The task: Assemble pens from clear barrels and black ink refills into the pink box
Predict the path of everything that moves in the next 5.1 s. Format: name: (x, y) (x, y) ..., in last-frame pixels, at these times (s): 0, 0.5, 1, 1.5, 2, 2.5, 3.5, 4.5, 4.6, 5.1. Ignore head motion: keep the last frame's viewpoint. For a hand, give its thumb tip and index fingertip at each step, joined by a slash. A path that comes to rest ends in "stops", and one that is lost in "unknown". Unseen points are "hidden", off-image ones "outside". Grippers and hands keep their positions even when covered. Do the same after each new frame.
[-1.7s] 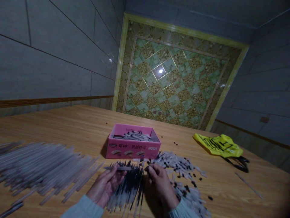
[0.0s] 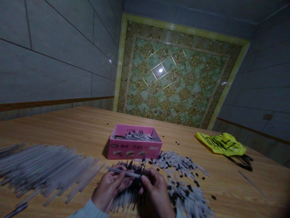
clear pen barrel: (124, 173) (124, 173) (124, 173) (121, 171) (126, 169) (130, 177) (131, 181) (144, 139) hidden hidden
clear pen barrel: (155, 200) (155, 200) (155, 200) (155, 200) (155, 200) (155, 200) (155, 200) (155, 200) (154, 195) (149, 174)
translucent pen cap: hidden hidden hidden hidden hidden (150, 170) (143, 178) hidden hidden hidden
left hand: (130, 172)/(125, 170) (129, 171)/(124, 168) (129, 171)/(125, 169) (126, 168)/(124, 166) (126, 169)/(128, 169) (129, 175)/(131, 175) (132, 182)/(134, 183) (100, 174)/(103, 172) (101, 176)/(105, 173) (118, 169)/(122, 169)
right hand: (141, 175)/(142, 181) (142, 175)/(142, 187) (141, 178)/(141, 185) (157, 172)/(152, 168) (157, 180)/(152, 179) (150, 169)/(149, 166) (146, 175)/(146, 184) (156, 138)/(157, 136) (153, 147)/(154, 147) (148, 168)/(152, 174)

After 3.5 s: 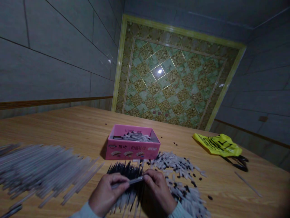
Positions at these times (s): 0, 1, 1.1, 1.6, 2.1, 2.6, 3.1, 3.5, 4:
clear pen barrel: (129, 182) (143, 140) hidden hidden hidden hidden hidden hidden hidden
clear pen barrel: (153, 201) (153, 201) (152, 196) (147, 174) (127, 178) (117, 169) (113, 167) stops
black ink refill: hidden hidden hidden hidden hidden hidden hidden (140, 188) (146, 171)
left hand: (129, 183)/(132, 184) (97, 175)/(101, 173) (99, 177)/(102, 173) (116, 170)/(120, 170) (130, 179)/(135, 174) (121, 166)/(121, 169) (116, 163)/(117, 165) (113, 162)/(114, 164) (115, 166)/(116, 166)
right hand: (144, 175)/(144, 184) (154, 138)/(155, 137) (151, 148)/(152, 148) (146, 169)/(149, 175) (134, 178)/(131, 182) (161, 192)/(162, 187) (142, 205)/(136, 205) (142, 198)/(134, 200) (148, 173)/(146, 171)

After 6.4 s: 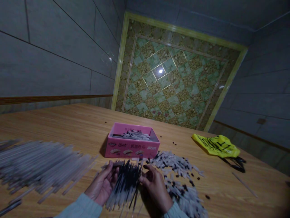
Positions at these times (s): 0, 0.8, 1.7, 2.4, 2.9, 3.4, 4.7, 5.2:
clear pen barrel: (113, 165) (117, 167) (120, 171) (121, 172) (121, 172) (121, 172) (123, 174) (127, 176)
small black pen plug: (142, 174) (145, 170) (136, 175) (137, 178) (137, 179) (136, 179) hidden hidden
left hand: (113, 166)/(112, 164) (119, 167)/(118, 166) (125, 169)/(121, 170) (127, 171)/(124, 171) (127, 171)/(123, 170) (126, 171)/(122, 170) (127, 170)/(128, 178) (129, 173)/(123, 186)
right hand: (143, 177)/(143, 166) (145, 171)/(145, 167) (136, 179)/(137, 176) (137, 177)/(137, 180) (139, 175)/(138, 187) (136, 179)/(137, 186) (146, 167)/(145, 164) (150, 166)/(150, 167)

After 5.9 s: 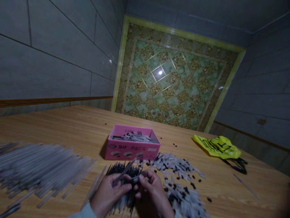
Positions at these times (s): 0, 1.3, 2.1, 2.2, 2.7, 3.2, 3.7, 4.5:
clear pen barrel: (124, 172) (124, 172) (127, 181) (128, 181) (129, 181) (128, 183) (140, 136) hidden
translucent pen cap: (136, 179) hidden (149, 167) (149, 168) (143, 174) (140, 177) (150, 138) hidden
left hand: (133, 184)/(131, 180) (130, 175)/(129, 184) (130, 177)/(129, 194) (130, 178)/(129, 195) (130, 181)/(127, 196) (127, 182)/(128, 188) (102, 172)/(102, 169) (110, 164)/(109, 167)
right hand: (140, 175)/(141, 178) (154, 177)/(150, 178) (151, 167)/(150, 166) (150, 167)/(149, 166) (144, 173)/(144, 173) (142, 174)/(144, 178) (152, 137)/(153, 139) (145, 203)/(140, 205)

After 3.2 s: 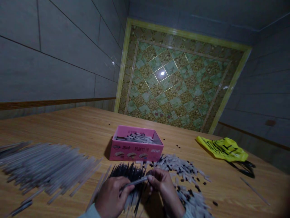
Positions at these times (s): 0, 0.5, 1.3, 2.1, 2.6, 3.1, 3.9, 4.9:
clear pen barrel: (133, 183) (144, 137) hidden hidden hidden hidden hidden hidden
clear pen barrel: hidden hidden (114, 162) (121, 170) (125, 176) (117, 170) (120, 170) (125, 176)
black ink refill: hidden hidden (143, 191) (151, 175) (146, 180) hidden hidden hidden
translucent pen cap: (145, 179) (154, 140) hidden hidden hidden hidden hidden hidden
left hand: (132, 183)/(133, 189) (107, 172)/(107, 169) (115, 165)/(114, 168) (120, 173)/(121, 168) (129, 175)/(125, 174) (118, 171)/(119, 167) (122, 173)/(121, 169) (131, 176)/(126, 175)
right hand: (146, 176)/(149, 179) (155, 138)/(156, 140) (149, 204)/(145, 207) (156, 177)/(154, 176) (146, 183)/(144, 181) (165, 174)/(161, 174) (162, 178)/(159, 176) (143, 181)/(145, 180)

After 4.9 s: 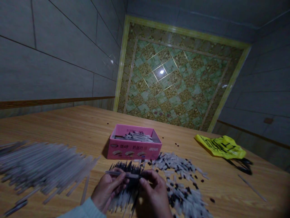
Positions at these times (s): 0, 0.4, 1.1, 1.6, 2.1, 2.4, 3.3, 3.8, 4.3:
clear pen barrel: (122, 174) (123, 175) (123, 175) (119, 170) (124, 172) (124, 174) (132, 181) (131, 183) (130, 184)
translucent pen cap: hidden hidden hidden hidden hidden (153, 171) (144, 176) (143, 178) (143, 181)
left hand: (128, 174)/(123, 174) (129, 174)/(124, 175) (130, 175)/(125, 175) (123, 169)/(123, 166) (124, 170)/(127, 170) (125, 170)/(128, 172) (132, 181)/(133, 184) (132, 183)/(133, 187) (132, 184)/(135, 185)
right hand: (141, 179)/(142, 178) (141, 180)/(142, 181) (141, 181)/(141, 187) (156, 172)/(154, 170) (157, 174)/(154, 178) (154, 172)/(153, 169) (147, 174)/(146, 173) (148, 174)/(147, 180) (147, 174)/(150, 187)

